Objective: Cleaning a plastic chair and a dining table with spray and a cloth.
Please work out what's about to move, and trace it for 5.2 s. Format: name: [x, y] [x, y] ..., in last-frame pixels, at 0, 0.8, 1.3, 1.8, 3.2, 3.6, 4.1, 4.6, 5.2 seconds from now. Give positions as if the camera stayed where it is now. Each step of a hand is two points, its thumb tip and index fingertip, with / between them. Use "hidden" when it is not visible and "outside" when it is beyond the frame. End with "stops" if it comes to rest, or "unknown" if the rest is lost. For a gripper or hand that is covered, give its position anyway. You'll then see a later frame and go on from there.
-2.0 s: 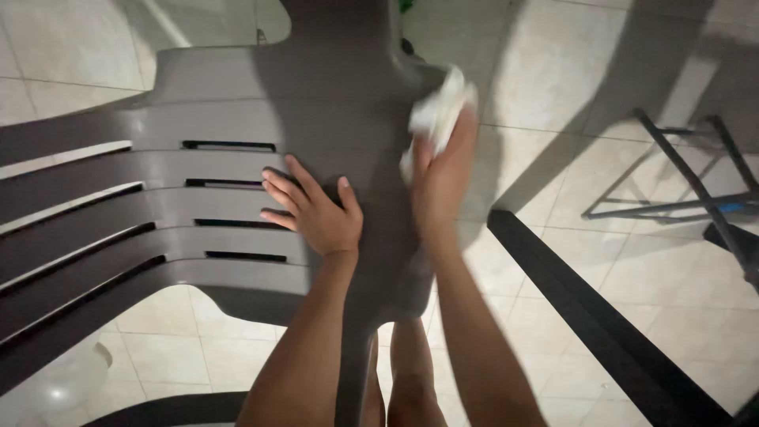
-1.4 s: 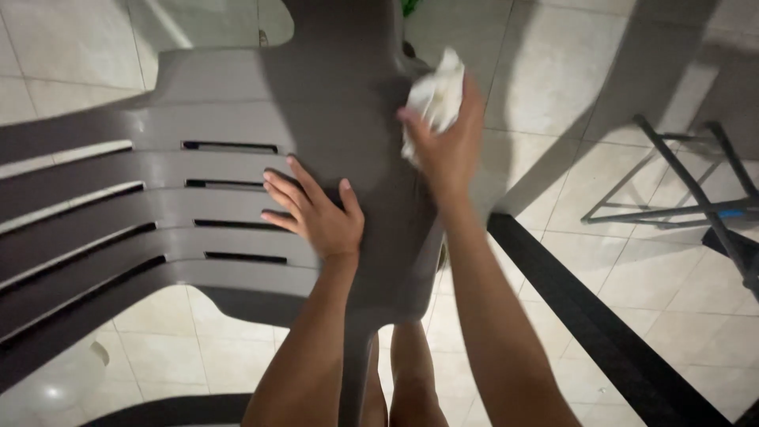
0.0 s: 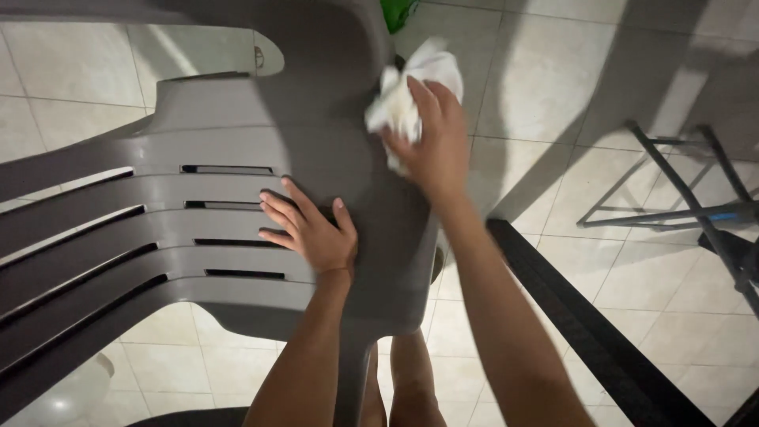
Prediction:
white cleaning cloth: [413, 95] outside [237, 8] [295, 7] outside outside outside outside [424, 55]
left hand: [337, 197]/[283, 183] [334, 203]/[283, 193] [318, 204]/[269, 194] outside/[179, 32] outside outside outside outside outside
right hand: [383, 135]/[409, 88] outside [126, 38]/outside [291, 19]/outside outside outside/[410, 4] outside/[346, 21] outside [495, 38]/[446, 18]

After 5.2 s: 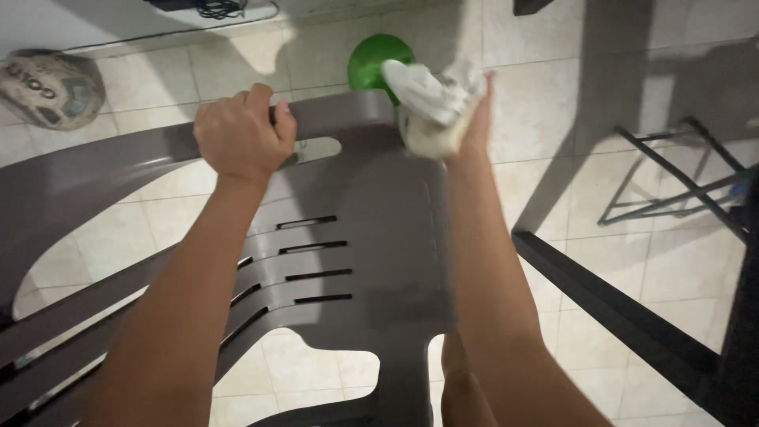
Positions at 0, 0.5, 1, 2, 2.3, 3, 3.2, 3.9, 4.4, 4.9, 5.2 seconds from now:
white cleaning cloth: [434, 104] [428, 174] [431, 201] [418, 329] [397, 329] [357, 278] [415, 293] [421, 292] [432, 286] [458, 270] [439, 283]
left hand: [279, 100]/[266, 104] [262, 109]/[253, 114] unknown
right hand: [492, 80]/[446, 72] [403, 213]/[420, 181] [408, 248]/[416, 215] [419, 347]/[414, 338] [405, 360]/[400, 346] [375, 330]/[354, 318] [406, 346]/[397, 327] [405, 305]/[398, 300] [431, 282]/[443, 278] [466, 274]/[466, 253] [429, 302]/[433, 271]

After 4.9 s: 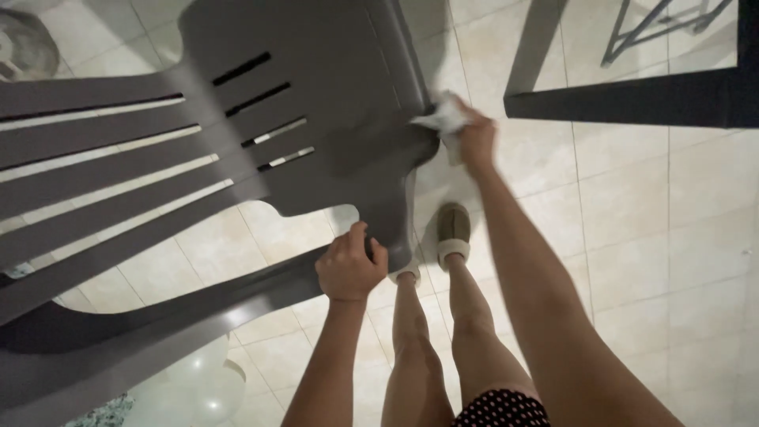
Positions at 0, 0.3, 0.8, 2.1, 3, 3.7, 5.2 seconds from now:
white cleaning cloth: [446, 121] [423, 134] [416, 152] [402, 109] [398, 80] [438, 98] [393, 48]
left hand: [369, 239]/[361, 224] [374, 241]/[365, 221] [376, 253]/[362, 217] [374, 238]/[358, 216] [377, 235]/[371, 235] [373, 228]/[367, 233] [371, 232]/[364, 236]
right hand: [456, 123]/[453, 98] [415, 161]/[413, 119] [380, 194]/[382, 163] [378, 156]/[369, 108] [383, 120]/[383, 44] [422, 122]/[448, 90] [389, 100]/[366, 42]

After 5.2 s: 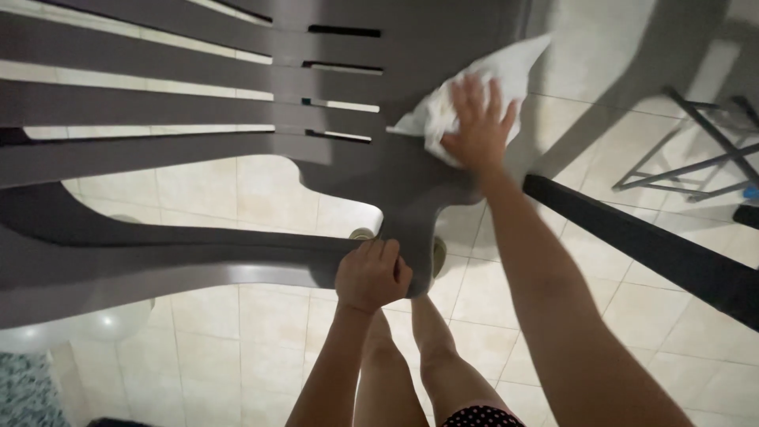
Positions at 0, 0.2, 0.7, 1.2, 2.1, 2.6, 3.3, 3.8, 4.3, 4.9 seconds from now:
white cleaning cloth: [474, 101] [476, 78] [459, 166] [462, 112] [409, 212] [428, 245] [391, 237] [300, 217] [407, 244] [302, 243]
left hand: [398, 257]/[391, 258] [397, 254]/[390, 256] [389, 253]/[382, 256] [392, 252]/[385, 253] [401, 267]/[380, 232] [385, 269]/[349, 219] [74, 220]/outside [61, 224]/[31, 209] [61, 219]/[52, 207] [72, 216]/[55, 201]
right hand: [443, 140]/[456, 83] [457, 103]/[489, 44] [442, 189]/[469, 156] [397, 142]/[413, 94] [413, 257]/[408, 238] [365, 268]/[370, 247] [363, 268]/[371, 230] [289, 235]/[283, 215] [402, 255]/[397, 241] [275, 291]/[266, 235]

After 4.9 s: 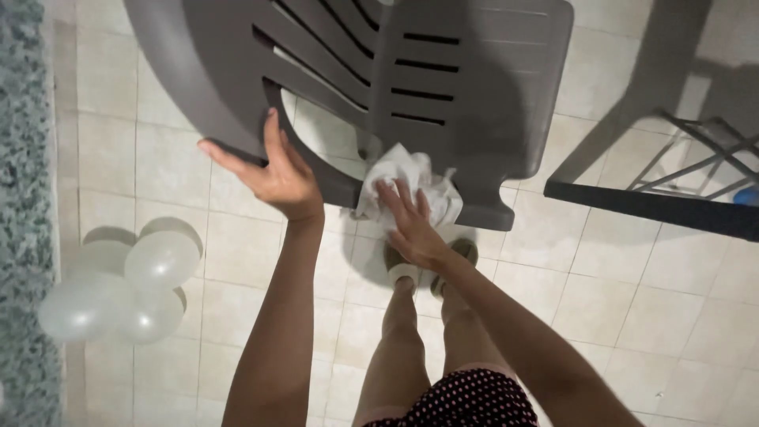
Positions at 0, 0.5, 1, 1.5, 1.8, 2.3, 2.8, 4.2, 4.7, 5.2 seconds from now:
white cleaning cloth: [407, 190] [473, 205] [410, 185] [468, 199] [379, 190] [450, 199] [497, 192] [508, 226] [500, 227] [511, 221]
left hand: [276, 129]/[271, 114] [271, 134]/[270, 116] [268, 134]/[268, 119] [272, 140]/[273, 128] [270, 145]/[273, 128] [277, 145]/[284, 135] [278, 140]/[280, 131] [279, 145]/[265, 132] [287, 147]/[293, 139] [286, 148]/[290, 145]
right hand: [382, 240]/[378, 183] [427, 225]/[434, 189] [380, 202]/[379, 178] [430, 216]/[430, 194] [343, 196]/[338, 166] [419, 217]/[413, 193] [503, 219]/[497, 201] [510, 244]/[517, 214] [468, 236]/[463, 206] [515, 240]/[506, 208]

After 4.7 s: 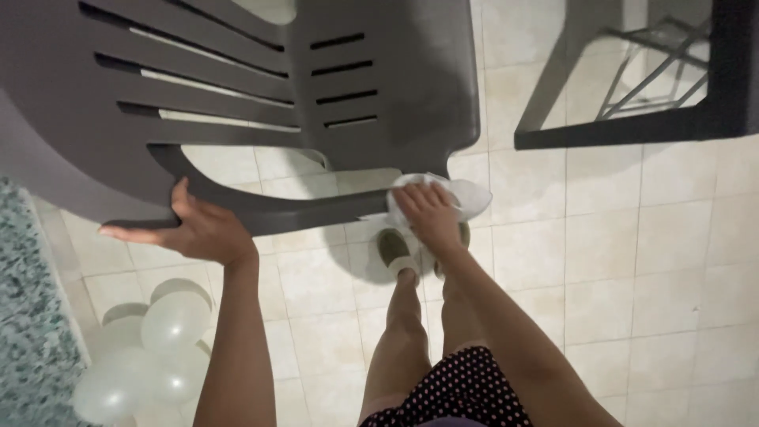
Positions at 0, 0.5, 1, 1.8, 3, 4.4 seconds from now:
white cleaning cloth: [439, 198] [443, 190] [438, 183] [444, 176] [431, 154] [430, 184]
left hand: [177, 188]/[177, 180] [174, 189]/[177, 186] [177, 200]/[180, 188] [173, 209]/[175, 195] [170, 208]/[174, 197] [172, 189]/[173, 182]
right hand: [413, 216]/[395, 189] [453, 207]/[433, 178] [405, 226]/[411, 197] [418, 189]/[426, 188] [407, 186]/[417, 196] [401, 186]/[417, 193]

